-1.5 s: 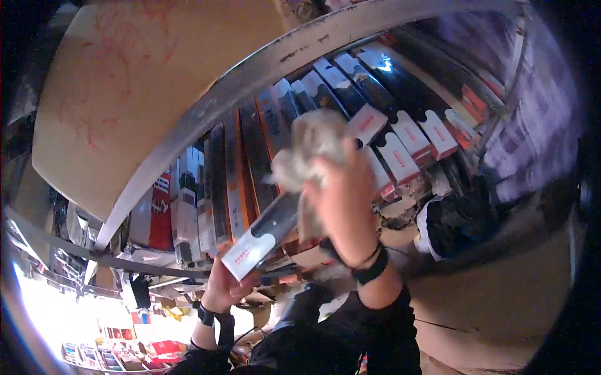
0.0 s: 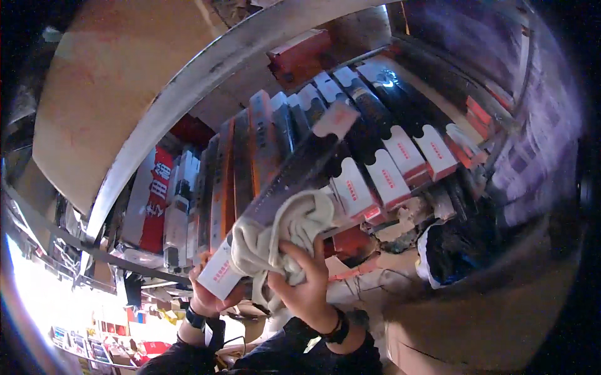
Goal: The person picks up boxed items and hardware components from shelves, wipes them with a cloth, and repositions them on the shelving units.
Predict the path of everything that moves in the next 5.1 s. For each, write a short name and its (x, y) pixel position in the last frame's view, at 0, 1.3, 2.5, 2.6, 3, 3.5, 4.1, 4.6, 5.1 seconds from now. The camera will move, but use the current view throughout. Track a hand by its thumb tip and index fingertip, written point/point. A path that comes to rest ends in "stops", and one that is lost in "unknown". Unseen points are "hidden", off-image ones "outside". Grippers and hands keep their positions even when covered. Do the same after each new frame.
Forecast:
off-white cloth: (280, 234) (408, 305) (383, 297) (378, 295) (387, 282) (355, 224) (267, 209) (340, 164) (339, 179)
long black box with white ends: (286, 186) (316, 130) (310, 132) stops
long black box with white ends: hidden hidden (352, 87) (335, 99) (288, 181) (279, 210) (265, 218) (279, 210) (261, 213)
left hand: (186, 260)/(228, 255) (358, 201)/(350, 169) (323, 125)/(343, 103) (271, 142)/(288, 121) (195, 239)/(207, 209) (208, 245)/(210, 229) (240, 253)/(225, 229) (239, 252)/(224, 230) (231, 245)/(227, 236)
right hand: (274, 269)/(279, 242) (407, 317)/(426, 299) (383, 306)/(395, 291) (380, 305)/(393, 290) (380, 301)/(395, 286) (346, 252)/(367, 229) (275, 215)/(274, 187) (343, 164)/(348, 142) (339, 188)/(351, 164)

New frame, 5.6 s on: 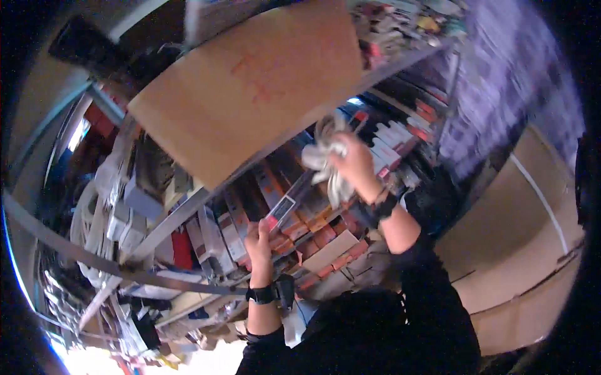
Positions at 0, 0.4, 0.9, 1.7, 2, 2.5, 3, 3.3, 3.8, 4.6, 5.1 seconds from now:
off-white cloth: (328, 155) (364, 211) (325, 211) (258, 179) (324, 167) (354, 205) (260, 222) (222, 240) (205, 255) (225, 247) (223, 257)
long black box with white ends: (302, 185) (321, 180) (332, 176) (245, 186) (259, 183) stops
left hand: (262, 220)/(269, 224) (266, 230)/(263, 233) (294, 248)/(282, 229) (269, 224)/(255, 216) (284, 226)/(262, 208) (343, 238)/(346, 216) (259, 247)/(241, 235) (219, 262)/(204, 253) (203, 274)/(193, 264) (223, 265)/(213, 254) (220, 275)/(212, 266)
right hand: (332, 158)/(335, 140) (376, 219)/(381, 200) (326, 225)/(339, 199) (260, 193)/(258, 165) (320, 192)/(335, 156) (379, 200)/(368, 195) (378, 148)/(383, 125) (385, 148)/(384, 124) (392, 151)/(387, 125) (392, 142)/(399, 117) (388, 129)/(385, 124)

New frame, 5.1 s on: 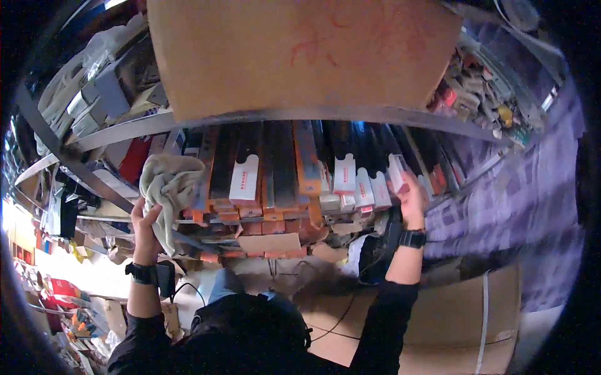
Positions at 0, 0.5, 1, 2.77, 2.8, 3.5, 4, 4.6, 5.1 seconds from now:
off-white cloth: (171, 189) (182, 182) (202, 170) (295, 140) (296, 139) (301, 139) (305, 140) (380, 147) (321, 158)
long black box with white ends: (388, 145) (333, 159) (290, 157) (290, 165) (290, 164) (305, 161) (291, 182) (304, 182) (294, 190)
left hand: (157, 206)/(156, 192) (171, 200)/(170, 185) (188, 195)/(187, 178) (252, 223)/(263, 240) (249, 225)/(260, 240) (225, 244)/(225, 224) (286, 269)/(283, 222) (254, 246)/(253, 215) (251, 244)/(251, 210)
right hand: (403, 173)/(402, 166) (337, 200)/(360, 182) (264, 219)/(289, 186) (307, 145)/(307, 134) (312, 140)/(314, 128) (309, 113)/(316, 97) (310, 164)/(304, 147) (403, 126)/(407, 119) (330, 164)/(330, 148)

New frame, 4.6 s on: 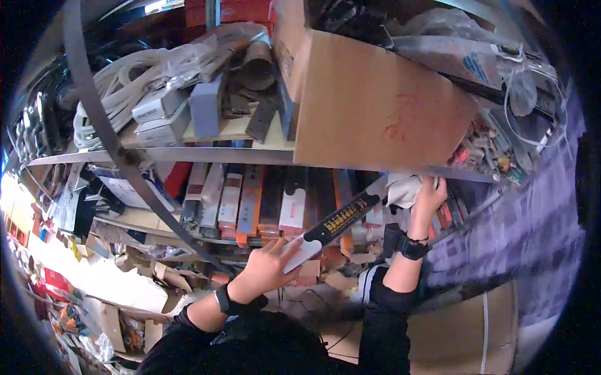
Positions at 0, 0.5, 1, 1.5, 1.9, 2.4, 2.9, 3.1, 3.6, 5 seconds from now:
off-white cloth: (404, 190) (355, 197) (426, 242) (368, 185) (316, 223) (380, 205) (313, 231) (332, 196) (323, 213) (334, 282)
long black box with white ends: (346, 216) (328, 222) (331, 212) (325, 213) (331, 208) (321, 207) (324, 199) (318, 198) (315, 203) (331, 205)
left hand: (296, 267)/(300, 240) (293, 265)/(299, 236) (284, 244)/(289, 255) (281, 239)/(286, 254) (277, 238)/(282, 255) (271, 234)/(289, 239) (270, 236)/(290, 237) (272, 235)/(293, 242) (275, 242)/(296, 250) (307, 254)/(324, 242)
right hand: (423, 174)/(425, 169) (361, 202)/(363, 189) (450, 254)/(453, 241) (362, 189)/(365, 172) (303, 251)/(297, 234) (395, 187)/(401, 178) (296, 258)/(294, 244) (318, 221)/(317, 207) (307, 249)/(301, 237) (337, 286)/(347, 264)

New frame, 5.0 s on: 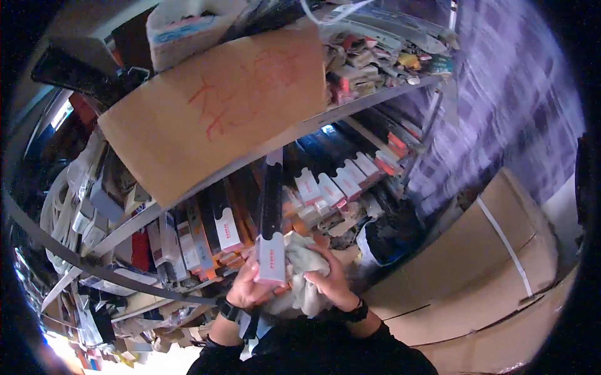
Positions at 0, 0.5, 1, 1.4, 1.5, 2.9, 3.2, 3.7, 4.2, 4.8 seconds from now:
off-white cloth: (304, 272) (377, 216) (383, 196) (367, 204) (368, 206) (367, 227) (333, 225) (201, 246) (190, 250) (211, 247)
long black box with white ends: (218, 199) (218, 199) (218, 199) (218, 199) (218, 199) (218, 199) (206, 214) (202, 237) (195, 238) (204, 233)
long black box with white ends: (272, 202) (332, 162) (348, 151) stops
left hand: (254, 264)/(274, 242) (362, 208)/(356, 189) (375, 179)/(354, 167) (322, 196)/(315, 177) (319, 196)/(306, 175) (249, 237)/(217, 228) (233, 251)/(206, 231) (219, 285)/(191, 265) (224, 284)/(212, 271) (222, 282)/(208, 267)
right hand: (308, 275)/(308, 250) (356, 233)/(376, 204) (372, 193)/(380, 183) (363, 176)/(374, 174) (364, 174)/(377, 173) (382, 211)/(388, 203) (342, 208)/(349, 197) (202, 249)/(205, 209) (211, 264)/(203, 263) (227, 257)/(210, 250)

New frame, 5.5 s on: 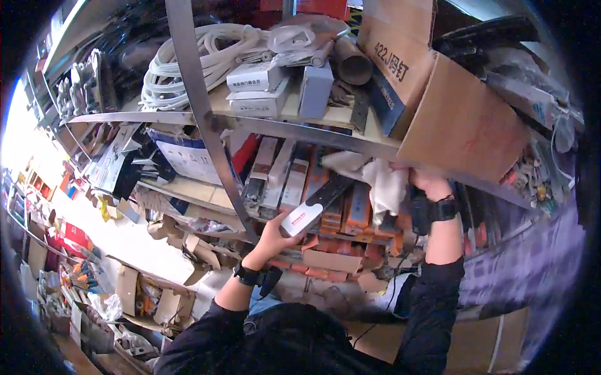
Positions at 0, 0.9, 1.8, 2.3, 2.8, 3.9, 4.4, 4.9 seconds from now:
off-white cloth: (374, 180) (315, 205) (360, 258) (393, 205) (429, 206) (380, 285) (403, 313) (408, 281)
long black box with white ends: (334, 187) (330, 188) (339, 193) (372, 214) (377, 204) (429, 203) (443, 206) (439, 202)
left hand: (302, 237)/(296, 213) (300, 239)/(292, 216) (289, 224)/(303, 228) (310, 227)/(317, 240) (301, 210)/(326, 222) (397, 246)/(404, 244) (437, 244)/(436, 244) (372, 251)/(378, 244)
right hand: (401, 161)/(399, 155) (320, 220)/(305, 202) (364, 276)/(351, 247) (391, 213)/(392, 200) (435, 198)/(444, 187) (390, 287)/(400, 269) (410, 316)/(419, 302) (415, 285)/(426, 270)

